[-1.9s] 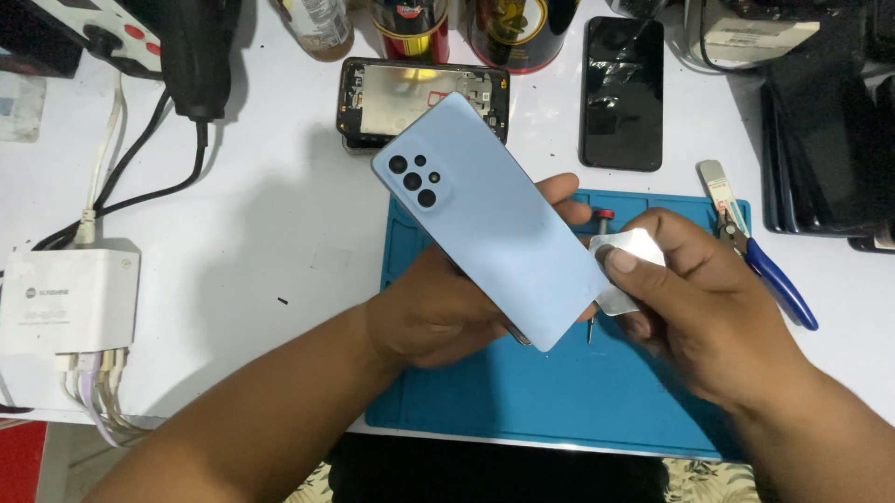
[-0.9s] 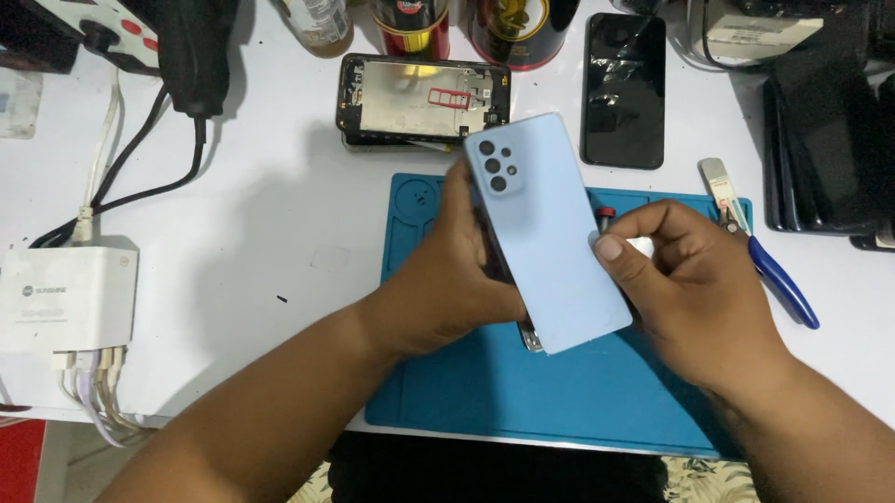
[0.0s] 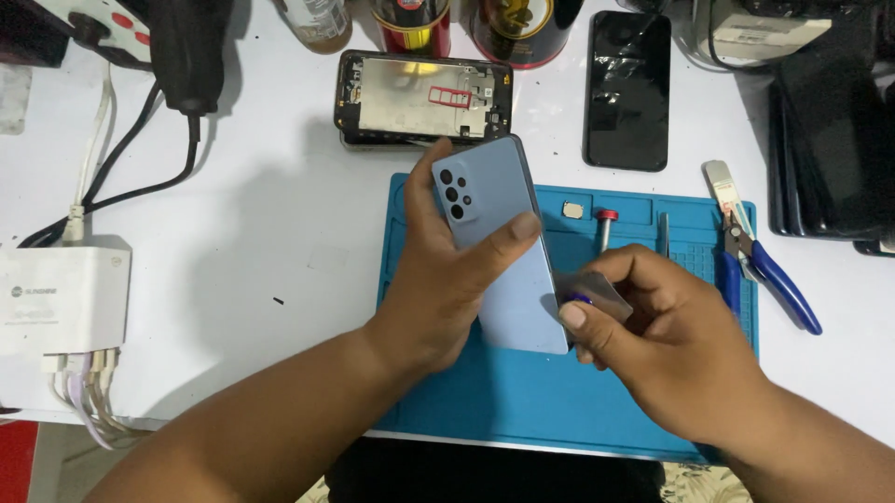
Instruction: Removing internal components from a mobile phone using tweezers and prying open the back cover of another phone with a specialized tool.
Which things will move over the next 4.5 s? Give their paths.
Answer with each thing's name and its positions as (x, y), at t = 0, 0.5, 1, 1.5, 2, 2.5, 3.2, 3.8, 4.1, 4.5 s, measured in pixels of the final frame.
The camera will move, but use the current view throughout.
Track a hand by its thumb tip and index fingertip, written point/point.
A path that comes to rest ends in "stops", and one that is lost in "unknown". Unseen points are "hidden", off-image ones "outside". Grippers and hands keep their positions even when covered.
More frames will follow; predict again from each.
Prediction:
light blue phone back cover: (503, 247) (529, 259) (538, 274) (551, 284) (554, 286) (557, 293) (563, 300) (562, 307) (561, 303) (540, 294)
phone body with battery: (506, 249) (542, 259) (544, 277) (555, 285) (558, 288) (563, 296) (569, 302) (575, 310) (576, 309) (581, 302)
flat polygonal metal pry tool: (590, 299) (607, 304) (601, 307) (614, 274) (629, 261) (639, 254) (651, 243) (641, 236) (643, 237) (636, 228)
left hand: (529, 225)/(453, 151) (564, 310)/(493, 140) (574, 346)/(508, 141) (575, 346)/(516, 160) (566, 357)/(536, 169) (567, 364)/(542, 172) (573, 374)/(552, 184) (575, 378)/(548, 186) (576, 374)/(507, 179) (553, 349)/(531, 188)
right hand: (570, 307)/(575, 300) (585, 310)/(590, 300) (580, 306)/(580, 298) (599, 263)/(622, 275) (615, 255)/(630, 250) (620, 253)/(642, 241) (635, 233)/(648, 225) (627, 225)/(621, 214) (628, 222)/(623, 209) (640, 212)/(633, 205)

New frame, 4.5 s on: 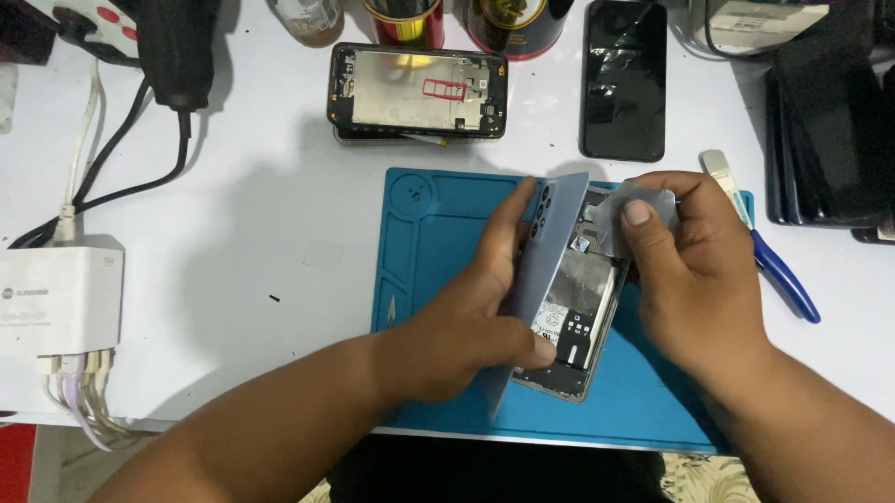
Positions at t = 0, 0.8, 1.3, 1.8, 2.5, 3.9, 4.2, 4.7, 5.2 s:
light blue phone back cover: (537, 286) (490, 272) (430, 217) (454, 305) (462, 349) stops
phone body with battery: (579, 293) (579, 288) (625, 255) (568, 331) (555, 348) stops
flat polygonal metal pry tool: (633, 218) (633, 215) (693, 177) (602, 250) (602, 273) hidden hidden (679, 213) (679, 213)
red-capped precision screwdriver: (602, 232) (602, 232) (602, 232) (602, 232) (602, 232) (602, 232) (628, 242) (624, 315) (636, 314)
left hand: (551, 341)/(527, 179) (505, 219)/(523, 224) (429, 162)/(444, 154) (465, 257)/(458, 207) (481, 282)/(468, 257) (479, 261)/(509, 271) (503, 247)/(504, 254) (482, 255)/(496, 281) (489, 268)/(498, 267)
right hand: (637, 202)/(630, 195) (632, 200)/(629, 191) (690, 165)/(687, 154) (598, 235)/(587, 231) (592, 263)/(588, 265) (601, 231)/(642, 213) (609, 226)/(632, 225) (574, 299)/(592, 263) (569, 315)/(587, 259)

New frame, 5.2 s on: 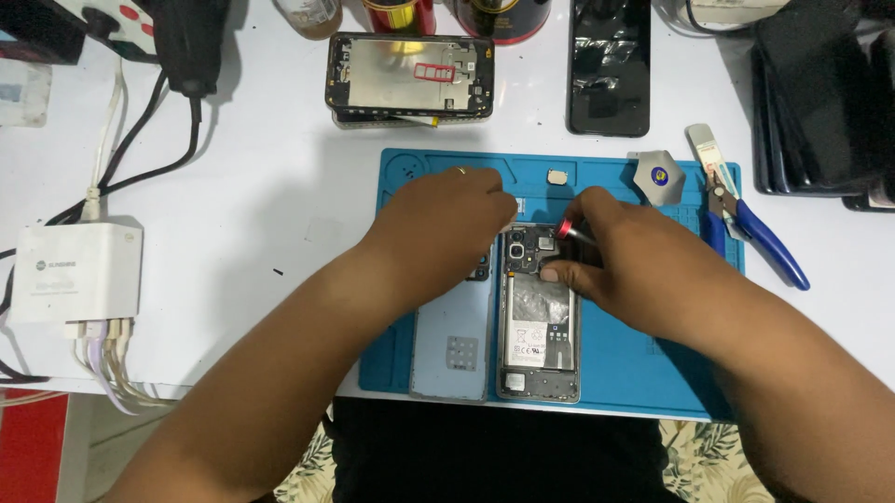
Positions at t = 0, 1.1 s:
left hand: (477, 237)/(485, 235) (503, 231)/(482, 247)

